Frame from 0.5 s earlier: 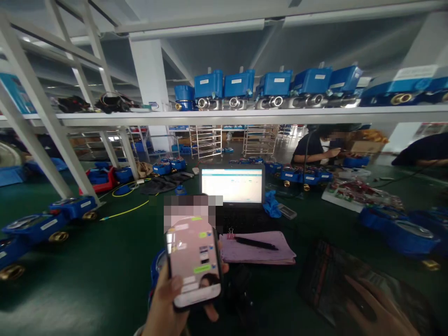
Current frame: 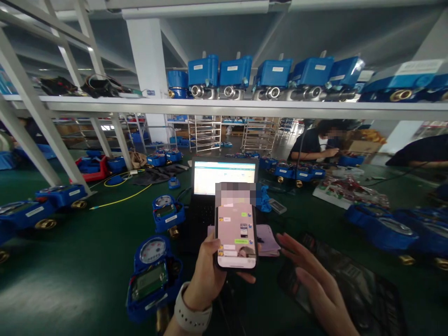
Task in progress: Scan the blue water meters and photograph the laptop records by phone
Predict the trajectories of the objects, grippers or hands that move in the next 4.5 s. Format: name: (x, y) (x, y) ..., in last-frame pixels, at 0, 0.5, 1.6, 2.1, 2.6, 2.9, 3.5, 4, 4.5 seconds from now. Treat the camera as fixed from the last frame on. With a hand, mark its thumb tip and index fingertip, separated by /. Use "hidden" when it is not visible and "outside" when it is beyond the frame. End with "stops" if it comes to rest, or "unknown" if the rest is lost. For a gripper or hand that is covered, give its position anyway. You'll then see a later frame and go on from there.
black smartphone: (236, 227) (237, 217) (237, 198) (227, 200) (227, 200) (226, 200) (226, 199) (232, 198) (255, 211)
left hand: (221, 237)/(239, 228) (229, 230)/(240, 218) (238, 212)/(236, 198) (231, 212)/(226, 197) (230, 212)/(226, 195) (230, 213)/(227, 195) (230, 212)/(224, 196) (223, 191)/(233, 193) (246, 200)/(250, 202)
right hand: (297, 266)/(287, 241) (265, 247)/(254, 219) unknown

